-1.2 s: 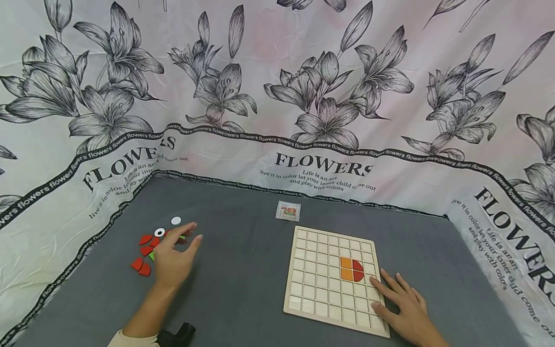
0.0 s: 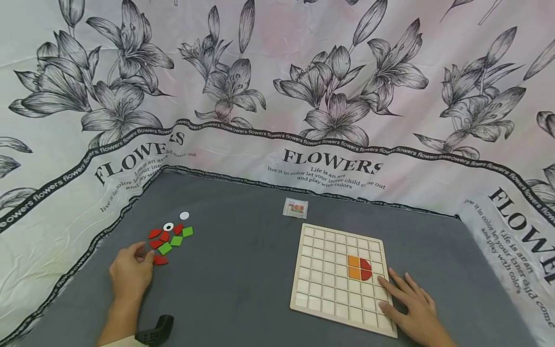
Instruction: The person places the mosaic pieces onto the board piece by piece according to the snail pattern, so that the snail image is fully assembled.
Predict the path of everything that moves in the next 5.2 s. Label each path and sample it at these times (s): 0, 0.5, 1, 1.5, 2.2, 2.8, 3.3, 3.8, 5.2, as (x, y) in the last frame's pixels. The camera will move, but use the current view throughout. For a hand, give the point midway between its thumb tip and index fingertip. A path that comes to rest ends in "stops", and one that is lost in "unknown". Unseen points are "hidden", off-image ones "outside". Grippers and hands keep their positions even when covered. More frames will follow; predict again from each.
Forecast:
red quarter-circle tile: hidden (162, 259) (164, 257) (180, 247) (253, 245) (303, 247) (330, 252) (337, 256) (343, 260)
red quarter-circle tile: (160, 260) (173, 259) stops
left hand: (156, 247) (170, 255) (173, 255) (189, 245) (262, 245) (311, 246) (338, 249) (346, 253) (324, 235)

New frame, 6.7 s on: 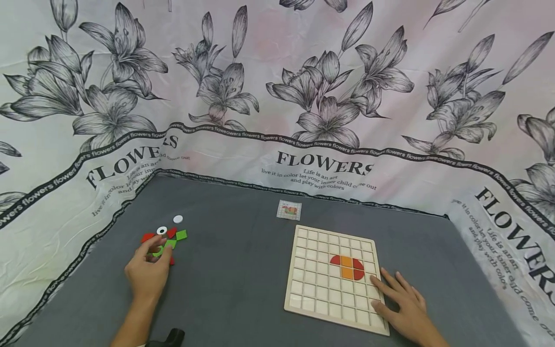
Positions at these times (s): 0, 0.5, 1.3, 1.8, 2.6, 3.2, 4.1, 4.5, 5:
red quarter-circle tile: (172, 261) (169, 260) (178, 259) (178, 257) (217, 243) (273, 251) (328, 264) (334, 268) (336, 270)
left hand: (174, 240) (178, 251) (190, 251) (187, 251) (227, 241) (280, 248) (337, 260) (345, 263) (343, 263)

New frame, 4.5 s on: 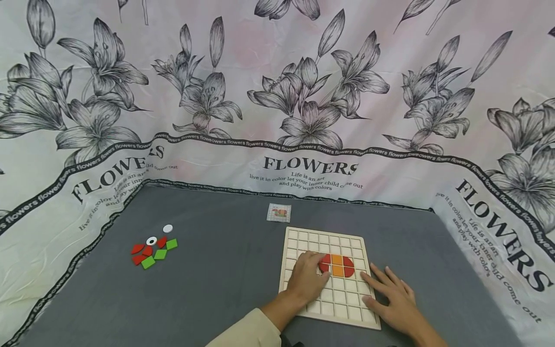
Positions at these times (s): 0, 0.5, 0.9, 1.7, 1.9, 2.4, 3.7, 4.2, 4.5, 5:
red quarter-circle tile: (138, 259) (138, 259) (138, 259) (138, 259) (138, 259) (138, 259) (138, 256) (169, 250) (207, 245) (271, 253)
left hand: (334, 261) (332, 261) (332, 260) (275, 233) (255, 231) (189, 232) (145, 251) (176, 245) (215, 242) (277, 249)

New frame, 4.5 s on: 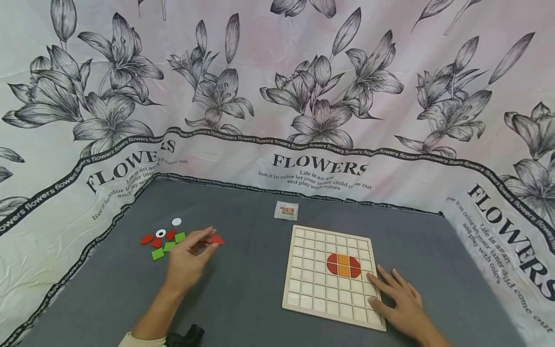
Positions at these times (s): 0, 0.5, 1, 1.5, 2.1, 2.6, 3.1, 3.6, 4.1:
red quarter-circle tile: (217, 240) (279, 250) (328, 267) (350, 279) (357, 285) stops
left hand: (224, 237) (286, 247) (336, 264) (355, 274) (363, 277) (362, 278) (355, 268) (313, 246) (257, 238)

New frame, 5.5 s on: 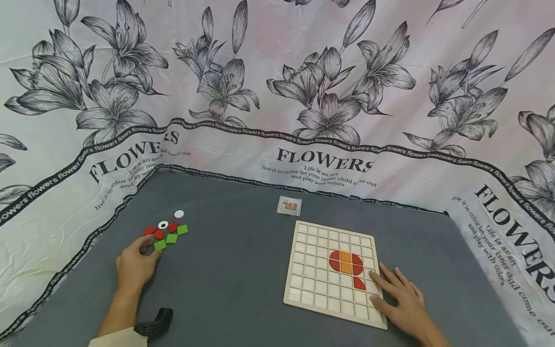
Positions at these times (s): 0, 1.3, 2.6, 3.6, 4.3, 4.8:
green square tile: (160, 245) (211, 244) (317, 259) (345, 279) stops
left hand: (164, 241) (216, 243) (322, 255) (351, 273) (349, 271) (308, 248)

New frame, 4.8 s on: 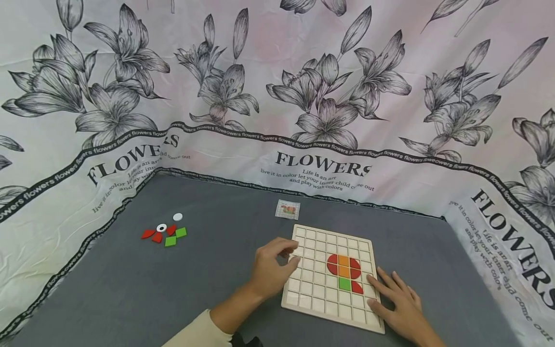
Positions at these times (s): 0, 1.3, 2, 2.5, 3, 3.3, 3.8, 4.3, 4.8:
green square tile: (170, 241) (170, 241) (172, 235) (177, 231) (201, 233) (225, 238) (265, 244) (297, 252) (323, 267)
left hand: (306, 251) (173, 226) (177, 233) (182, 230) (207, 232) (230, 236) (270, 241) (303, 250) (329, 264)

